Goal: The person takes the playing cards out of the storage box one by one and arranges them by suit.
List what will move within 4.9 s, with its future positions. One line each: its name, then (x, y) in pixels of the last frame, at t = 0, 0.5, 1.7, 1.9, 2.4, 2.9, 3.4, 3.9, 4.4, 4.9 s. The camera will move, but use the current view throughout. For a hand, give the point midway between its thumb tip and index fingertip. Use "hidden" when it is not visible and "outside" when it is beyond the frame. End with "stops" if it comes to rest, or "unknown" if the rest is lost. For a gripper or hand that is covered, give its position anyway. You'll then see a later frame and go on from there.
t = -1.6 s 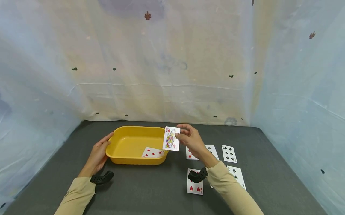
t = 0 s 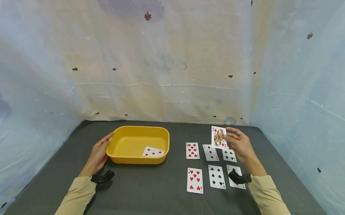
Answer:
queen of diamonds card: (219, 137) (237, 140) (250, 149) (251, 150) (250, 154) stops
right hand: (222, 133) (240, 135) (250, 146) (251, 148) (252, 153) (252, 154) (253, 155) (254, 153) (249, 145) (237, 138)

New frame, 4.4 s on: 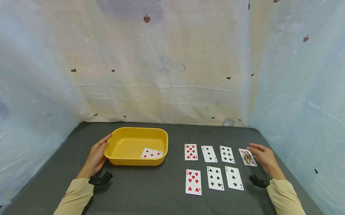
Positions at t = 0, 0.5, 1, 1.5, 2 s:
right hand: (247, 146) (235, 139) (220, 137) (206, 134) (188, 132)

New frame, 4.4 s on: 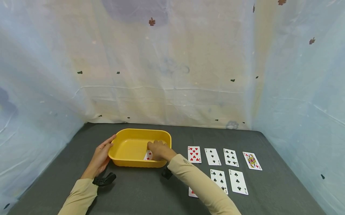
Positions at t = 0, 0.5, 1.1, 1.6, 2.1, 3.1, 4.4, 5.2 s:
five of diamonds card: (153, 156) (152, 156) (152, 157) (152, 156) (152, 157) (149, 155) (146, 145) (161, 137)
right hand: (146, 156) (143, 155) (145, 156) (146, 156) (147, 157) (142, 155) (143, 142) (162, 131)

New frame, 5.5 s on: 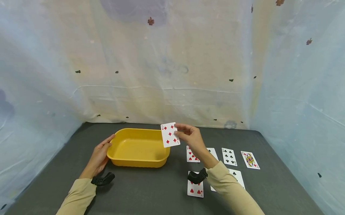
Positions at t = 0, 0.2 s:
five of diamonds card: (170, 135) (178, 135)
right hand: (172, 130) (180, 130)

